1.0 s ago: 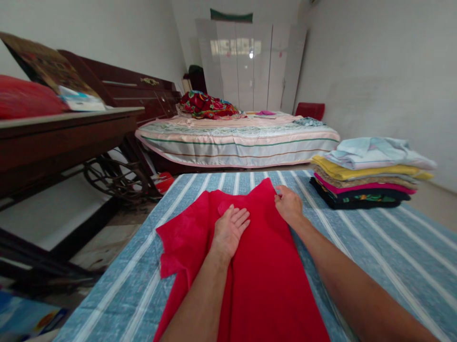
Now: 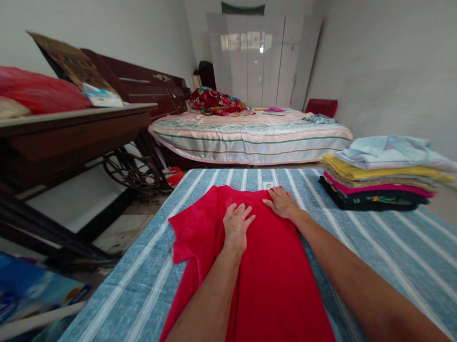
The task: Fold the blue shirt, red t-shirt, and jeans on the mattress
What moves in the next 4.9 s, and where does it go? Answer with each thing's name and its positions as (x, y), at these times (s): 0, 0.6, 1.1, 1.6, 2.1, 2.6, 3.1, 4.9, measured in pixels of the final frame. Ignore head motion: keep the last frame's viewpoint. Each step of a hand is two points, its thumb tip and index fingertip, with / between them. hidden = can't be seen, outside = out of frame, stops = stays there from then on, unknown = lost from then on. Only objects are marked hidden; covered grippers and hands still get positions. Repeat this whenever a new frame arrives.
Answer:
red t-shirt: (247, 251) (249, 251) (247, 246) (246, 248) (246, 250) (245, 253) (246, 253) (228, 263)
left hand: (242, 206)/(237, 204) (237, 199)/(237, 193) (236, 196)/(236, 197) unknown
right hand: (264, 200)/(268, 193) (264, 199)/(268, 191) (264, 198)/(268, 188) (264, 198)/(268, 191) (265, 199)/(269, 193) (265, 199)/(269, 195) (265, 200)/(270, 195) (214, 234)/(221, 214)

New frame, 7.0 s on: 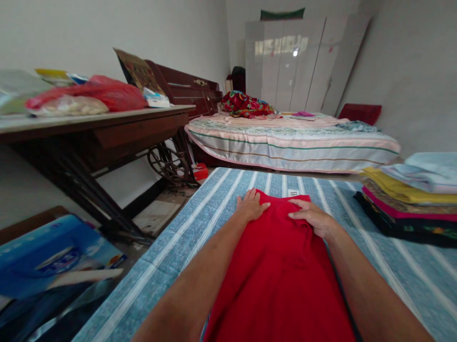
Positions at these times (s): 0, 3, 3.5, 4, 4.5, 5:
red t-shirt: (280, 258) outside outside outside outside outside

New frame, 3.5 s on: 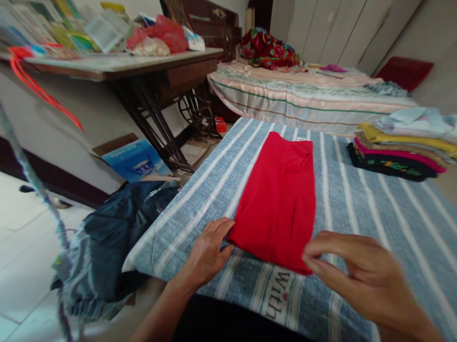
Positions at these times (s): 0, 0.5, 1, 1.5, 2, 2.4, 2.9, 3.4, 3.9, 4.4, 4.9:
red t-shirt: (281, 186) (281, 186) (281, 184) (280, 184) (279, 181) (280, 178) (280, 178) (276, 177) (277, 172) (278, 168) (278, 168)
left hand: (227, 243)/(235, 224) (230, 235)/(236, 226) (223, 234)/(233, 219) (220, 236)/(233, 229) (246, 200)/(250, 193) (256, 206)/(258, 191) (256, 207)/(256, 187) (263, 174)/(263, 169) (265, 178)/(264, 167) (280, 159)/(276, 151) (285, 149)/(280, 145)
right hand: (304, 257)/(300, 255) (272, 254)/(264, 252) (267, 258)/(258, 249) (262, 257)/(255, 248) (279, 219)/(275, 218) (296, 169)/(287, 163) (297, 168)/(292, 169) (290, 170)/(281, 163) (290, 169)/(285, 170) (288, 168)/(284, 169) (305, 152)/(301, 149)

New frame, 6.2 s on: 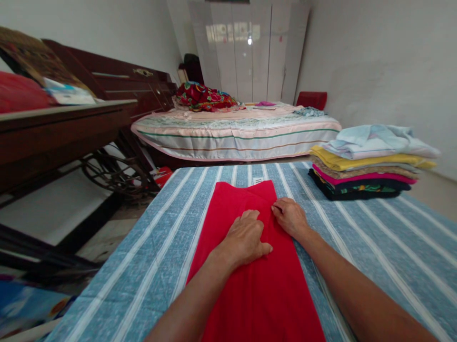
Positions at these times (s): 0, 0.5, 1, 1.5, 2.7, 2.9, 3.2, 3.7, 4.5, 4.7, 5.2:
left hand: (270, 250)/(262, 233) (263, 240)/(263, 237) (258, 240)/(262, 247) (263, 249)/(262, 255) (266, 262)/(256, 222) (266, 262)/(256, 221) (265, 263)/(258, 222) (265, 267)/(257, 217) (244, 196)/(234, 191) (242, 197)/(231, 193) (239, 195)/(229, 189)
right hand: (275, 207)/(275, 214) (273, 207)/(273, 212) (274, 205)/(272, 208) (269, 209)/(268, 212) (261, 224)/(257, 212) (259, 224)/(258, 211) (252, 228)/(257, 211) (253, 234)/(257, 211) (240, 240)/(256, 214) unknown

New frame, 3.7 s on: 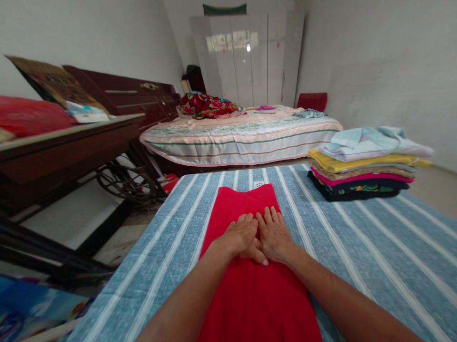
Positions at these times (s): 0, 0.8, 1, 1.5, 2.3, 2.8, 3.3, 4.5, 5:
left hand: (265, 267)/(257, 220) (245, 200)/(236, 196) (243, 201)/(232, 197) (240, 199)/(231, 194) (241, 199)/(231, 194) (241, 196)/(233, 193) (245, 212)/(232, 203) outside/(248, 325) outside
right hand: (254, 236)/(257, 214) (241, 242)/(257, 216) unknown

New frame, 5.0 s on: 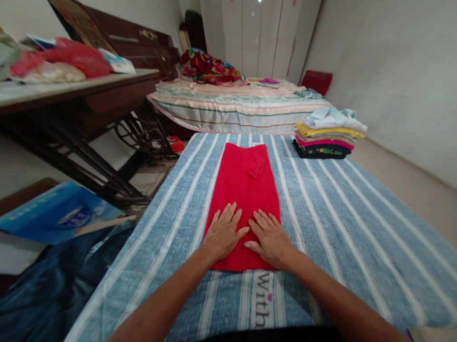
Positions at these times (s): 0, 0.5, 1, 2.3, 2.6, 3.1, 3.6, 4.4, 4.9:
left hand: (246, 227)/(242, 212) (231, 253)/(228, 229) (226, 262)/(226, 232) (221, 253)/(220, 242) (220, 253)/(219, 242) (212, 254)/(218, 241) (199, 255)/(208, 237) (199, 257)/(210, 239) (199, 257)/(199, 258)
right hand: (246, 244)/(249, 222) (232, 283)/(236, 246) (234, 278)/(239, 245) (227, 264)/(231, 247) (231, 258)/(228, 249) (237, 253)/(227, 251) (237, 254)/(229, 256) stops

